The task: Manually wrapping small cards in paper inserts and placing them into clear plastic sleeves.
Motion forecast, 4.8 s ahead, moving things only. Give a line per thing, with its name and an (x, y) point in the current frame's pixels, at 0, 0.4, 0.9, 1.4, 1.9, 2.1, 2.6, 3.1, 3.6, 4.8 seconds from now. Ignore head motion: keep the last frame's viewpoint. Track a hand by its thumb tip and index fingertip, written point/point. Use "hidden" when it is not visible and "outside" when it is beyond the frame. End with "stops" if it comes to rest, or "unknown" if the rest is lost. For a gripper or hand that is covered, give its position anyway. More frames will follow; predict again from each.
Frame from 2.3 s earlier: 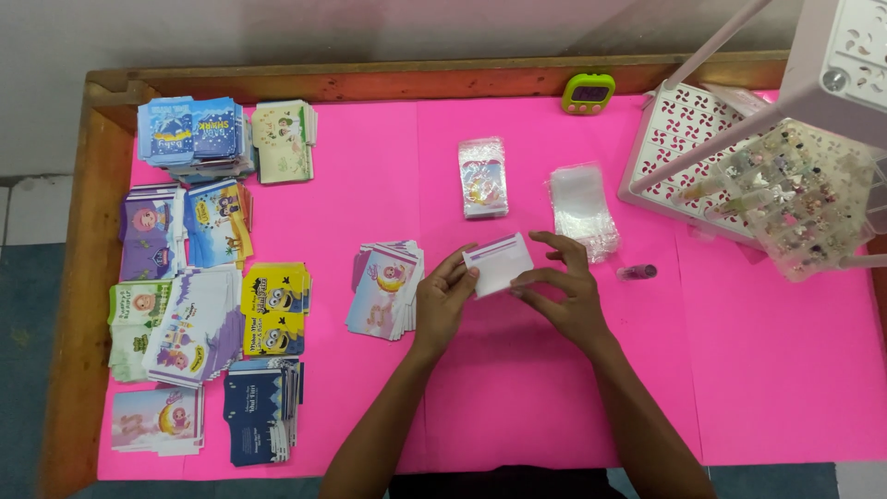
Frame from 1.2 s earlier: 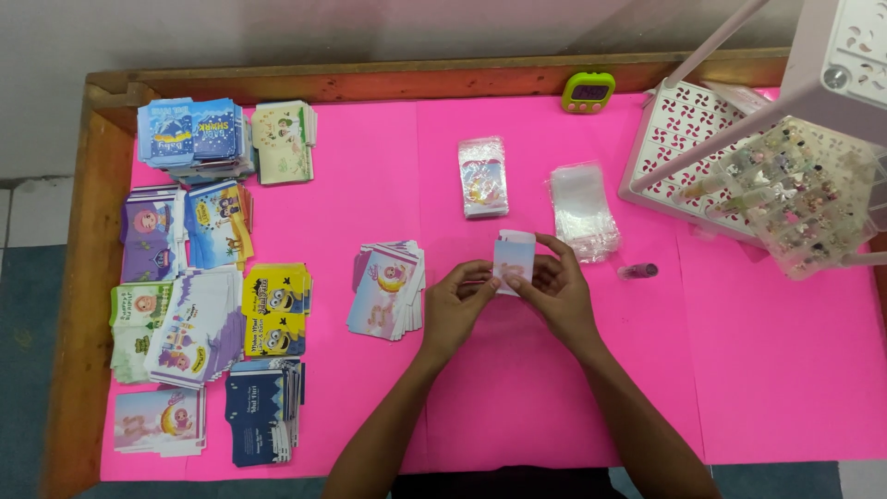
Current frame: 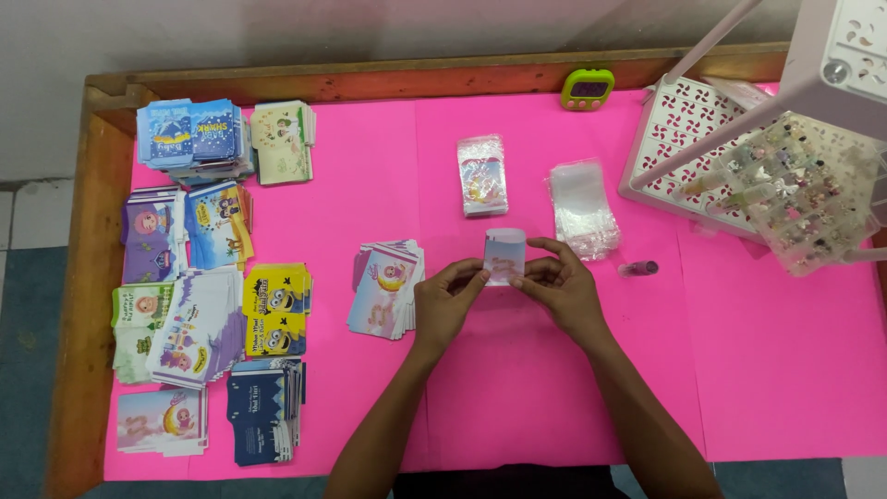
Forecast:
folded paper envelope with moon cartoon: (504, 258) (509, 263) (512, 268) (518, 273) (519, 278) (519, 280) (520, 281) (516, 276) (508, 262) (486, 304)
left hand: (488, 274)/(484, 263) (491, 278)/(488, 267) (493, 281)/(490, 270) (495, 285)/(496, 273) (496, 289)/(496, 275) (497, 288)/(498, 276) (497, 288)/(497, 276) (495, 285)/(494, 275) (491, 279)/(486, 270) (495, 283)/(490, 280)
right hand: (512, 286)/(529, 241) (515, 281)/(529, 239) (520, 276)/(532, 241) (523, 274)/(538, 242) (530, 267)/(537, 255) (531, 268)/(539, 260) (528, 267)/(534, 273) (527, 266)/(525, 262) (517, 263)/(514, 264) (500, 298)/(490, 292)

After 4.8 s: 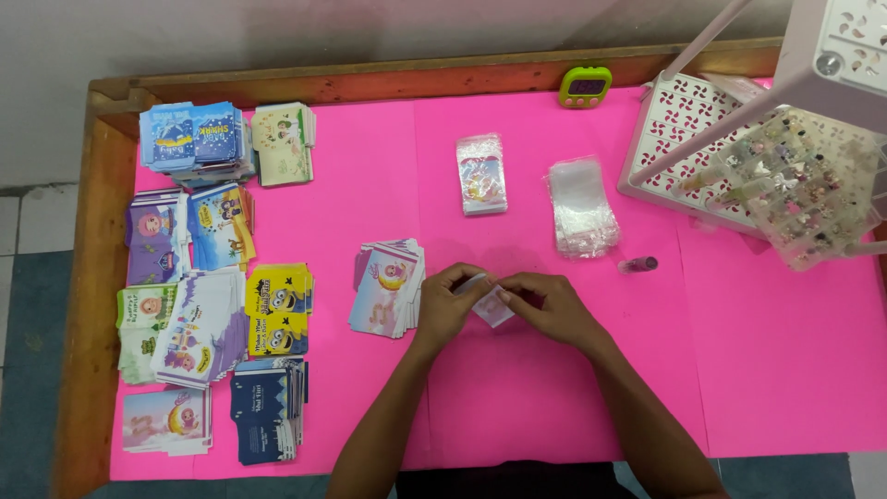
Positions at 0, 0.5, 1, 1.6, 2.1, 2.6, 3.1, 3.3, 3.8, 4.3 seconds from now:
folded paper envelope with moon cartoon: (488, 301) (503, 316) (478, 265) (491, 304) (453, 268) (506, 262) (511, 260) (506, 256) (500, 255) (511, 281)
left hand: (496, 280)/(491, 277) (501, 280)/(502, 281) (487, 273)/(483, 274) (491, 270)/(488, 271) (436, 247)/(437, 252) (496, 272)/(488, 274) (502, 274)/(498, 275) (497, 273)/(491, 270) (490, 269)/(485, 267) (502, 276)/(498, 272)
right hand: (501, 295)/(492, 289) (508, 288)/(506, 298) (513, 271)/(495, 281) (499, 287)/(496, 285) (514, 287)/(518, 293) (518, 265)/(522, 260) (506, 286)/(528, 247) (518, 279)/(542, 244) (549, 255)/(545, 234) (514, 273)/(514, 269)

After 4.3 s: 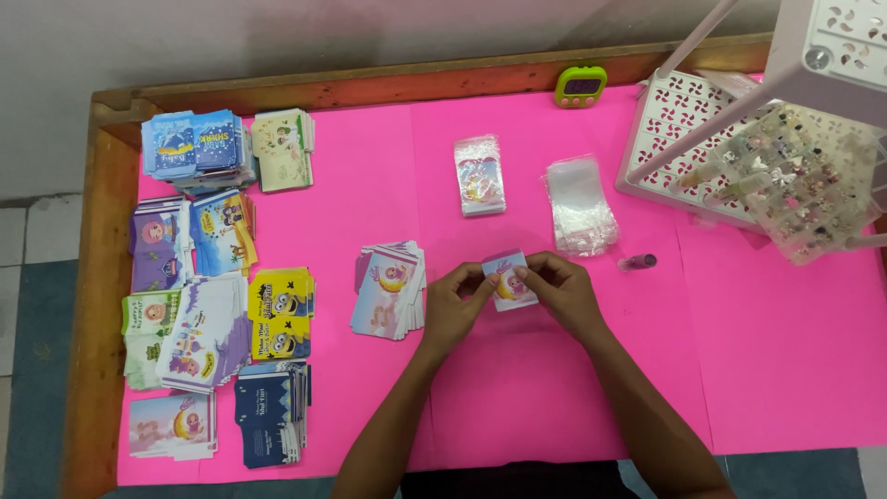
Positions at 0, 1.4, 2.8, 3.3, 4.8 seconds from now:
folded paper envelope with moon cartoon: (510, 281) (515, 285) (509, 291) (528, 266) (493, 269)
clear plastic sleeve: hidden (576, 203) (454, 255) (457, 249) (473, 259)
left hand: (501, 276)/(498, 273) (520, 302)/(517, 286) (458, 256)/(449, 236) (459, 252)/(450, 237) (473, 260)/(455, 236)
right hand: (513, 273)/(513, 269) (554, 241)/(578, 217) (502, 298)/(500, 271) (528, 263)/(530, 252) (512, 277)/(514, 256)

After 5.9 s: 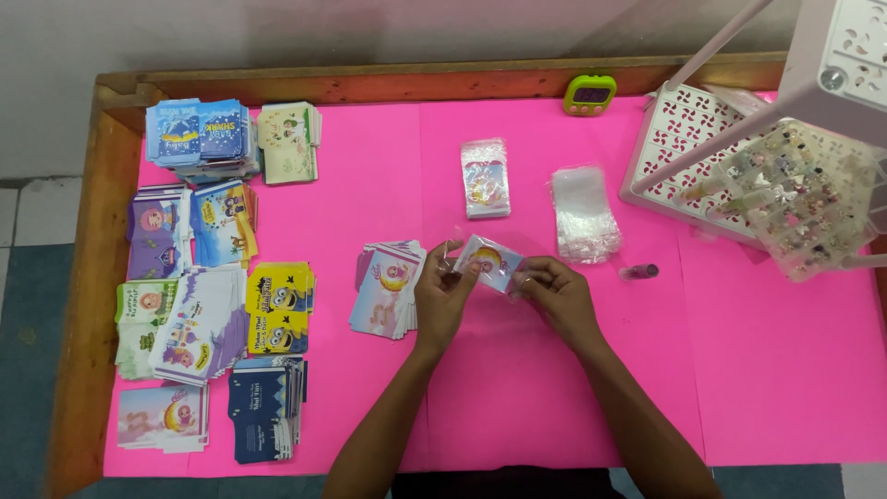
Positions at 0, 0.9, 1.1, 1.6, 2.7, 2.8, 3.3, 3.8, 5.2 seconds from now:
folded paper envelope with moon cartoon: (486, 263) (490, 263) (495, 257) (497, 258) (484, 257) (471, 241) (505, 257) (515, 264) (503, 214)
clear plastic sleeve: (489, 265) (496, 268) (501, 262) (504, 264) (492, 258) (477, 235) (506, 247) (515, 255) (505, 207)
left hand: (477, 265)/(460, 241) (492, 275)/(469, 246) (476, 265)/(468, 251) (481, 266)/(478, 268) (464, 257)/(462, 246) (462, 259)/(454, 251) (495, 275)/(491, 269) (502, 279)/(501, 273) (510, 297)/(502, 291)
right hand: (517, 280)/(517, 265) (514, 282)/(516, 270) (522, 279)/(523, 268) (522, 279)/(523, 269) (532, 266)/(522, 265) (543, 258)/(522, 256) (513, 275)/(514, 274) (506, 287)/(510, 272) (516, 239)/(528, 231)

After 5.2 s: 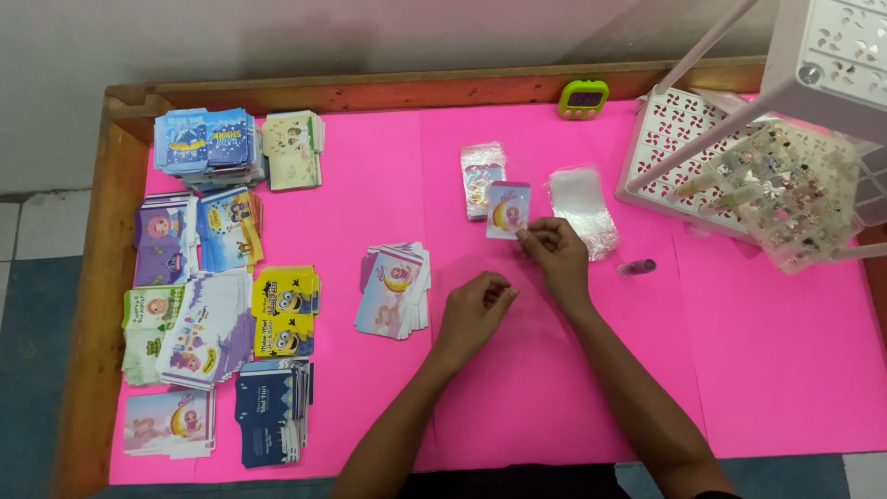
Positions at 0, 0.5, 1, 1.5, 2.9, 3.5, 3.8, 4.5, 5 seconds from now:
folded paper envelope with moon cartoon: (507, 211) (482, 191) stops
clear plastic sleeve: (509, 204) (480, 182) stops
flat paper envelope blank with moon cartoon and white back: (388, 292) (388, 292) (388, 292) (388, 292) (388, 292) (381, 297) (383, 295) (493, 313) (496, 286)
left hand: (517, 291)/(508, 286) (506, 295)/(504, 287) (505, 297)/(504, 289) (504, 294)/(503, 287) (483, 223)/(471, 210) (430, 284)/(400, 276) (413, 275)/(402, 277) (507, 279)/(507, 266) (513, 301)/(509, 279)
right hand: (520, 235)/(532, 227) (494, 202)/(505, 204) (495, 204)/(505, 203) (485, 220)/(495, 203) (493, 238)/(500, 203) (505, 305)/(513, 271) (503, 303)/(512, 273) (515, 303)/(526, 262) (543, 287)/(564, 270)

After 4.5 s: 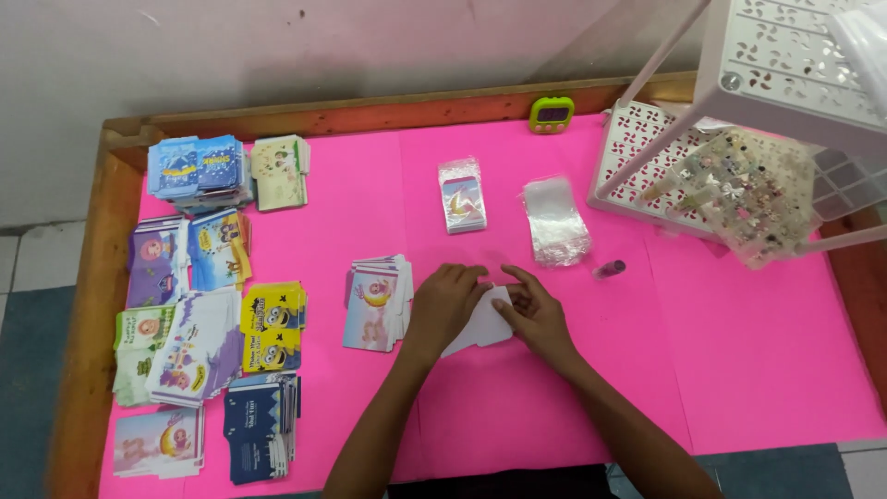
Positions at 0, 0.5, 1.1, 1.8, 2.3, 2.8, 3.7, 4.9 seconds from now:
flat paper envelope blank with moon cartoon and white back: (478, 319) (481, 292) (480, 289) stops
small purple glue stick: (610, 269) (610, 269) (567, 289) (524, 320) (526, 311) (519, 296) (525, 319) (511, 284)
left hand: (487, 284)/(487, 271) (495, 306)/(490, 284) (479, 303)/(492, 287) (480, 302)/(489, 289) stops
right hand: (496, 307)/(506, 268) (521, 290)/(540, 272) (551, 288)/(567, 276) (509, 320)/(519, 311) (509, 308)/(521, 302) (502, 295)/(514, 290) (511, 317)/(522, 311) (495, 286)/(507, 279)

